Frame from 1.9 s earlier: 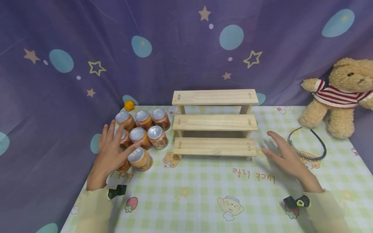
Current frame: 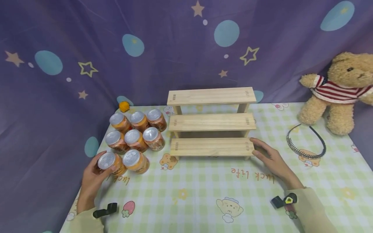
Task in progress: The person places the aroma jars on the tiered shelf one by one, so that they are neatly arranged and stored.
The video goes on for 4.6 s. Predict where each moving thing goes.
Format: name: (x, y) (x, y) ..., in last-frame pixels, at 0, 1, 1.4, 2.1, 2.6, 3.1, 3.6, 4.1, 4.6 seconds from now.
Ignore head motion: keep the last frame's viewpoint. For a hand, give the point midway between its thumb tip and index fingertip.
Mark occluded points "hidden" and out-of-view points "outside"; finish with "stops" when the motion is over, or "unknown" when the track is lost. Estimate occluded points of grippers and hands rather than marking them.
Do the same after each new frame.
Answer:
orange aroma jar with silver lid: (112, 164) (109, 165) (101, 161) (108, 144) (135, 129) (165, 115) (190, 104) (209, 94) (224, 86)
left hand: (106, 160) (100, 160) (92, 156) (99, 137) (127, 121) (159, 108) (186, 97) (206, 85) (221, 75)

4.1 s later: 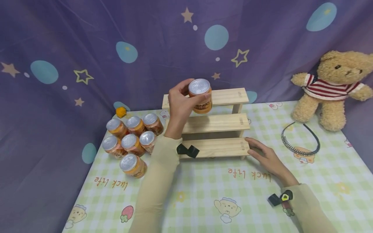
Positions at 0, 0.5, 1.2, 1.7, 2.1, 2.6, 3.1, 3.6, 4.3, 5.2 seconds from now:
orange aroma jar with silver lid: (200, 96) (215, 88) (226, 85) stops
left hand: (198, 87) (213, 77) (224, 74) (225, 74) (218, 78) (199, 94) (166, 114) (138, 133) (122, 155) (126, 162)

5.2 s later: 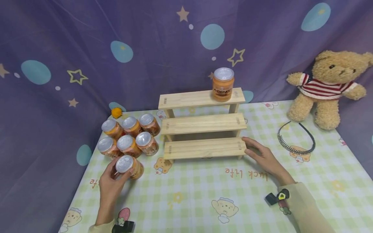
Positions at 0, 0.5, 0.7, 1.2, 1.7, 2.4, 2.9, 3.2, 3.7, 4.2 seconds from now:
orange aroma jar with silver lid: (130, 167) (130, 167) (130, 167) (130, 167) (130, 163) (136, 147) (147, 130) (157, 120) (169, 106) (185, 93)
left hand: (122, 163) (122, 164) (122, 164) (122, 163) (121, 159) (128, 143) (140, 124) (150, 114) (164, 99) (180, 85)

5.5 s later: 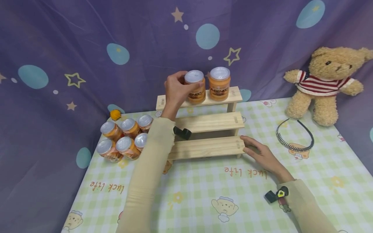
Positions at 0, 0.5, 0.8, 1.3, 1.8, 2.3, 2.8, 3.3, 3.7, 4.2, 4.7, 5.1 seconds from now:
orange-brown aroma jar with silver lid: (109, 150) (109, 150) (109, 150) (109, 150) (109, 150) (109, 150) (109, 150) (106, 151) (105, 150) (106, 151) (102, 151) (95, 149)
left hand: (192, 78) (188, 77) (183, 82) (163, 95) (132, 110) (108, 126) (90, 139) (100, 145) (103, 146) (103, 146) (98, 146) (91, 144)

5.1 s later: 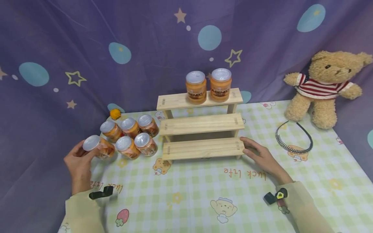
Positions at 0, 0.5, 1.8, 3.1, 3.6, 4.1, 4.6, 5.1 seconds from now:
orange-brown aroma jar with silver lid: (99, 147) (94, 141) (121, 111) (166, 90) (172, 90) stops
left hand: (91, 143) (85, 136) (113, 104) (161, 82) (168, 81) (167, 80) (159, 85) (139, 98)

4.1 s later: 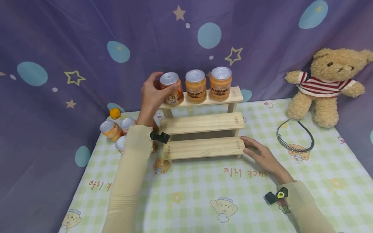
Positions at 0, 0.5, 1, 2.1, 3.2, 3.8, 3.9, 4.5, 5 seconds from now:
left hand: (166, 79) (158, 84) (138, 98) (113, 138) (120, 144) (120, 145) (119, 145) (112, 144) (106, 140)

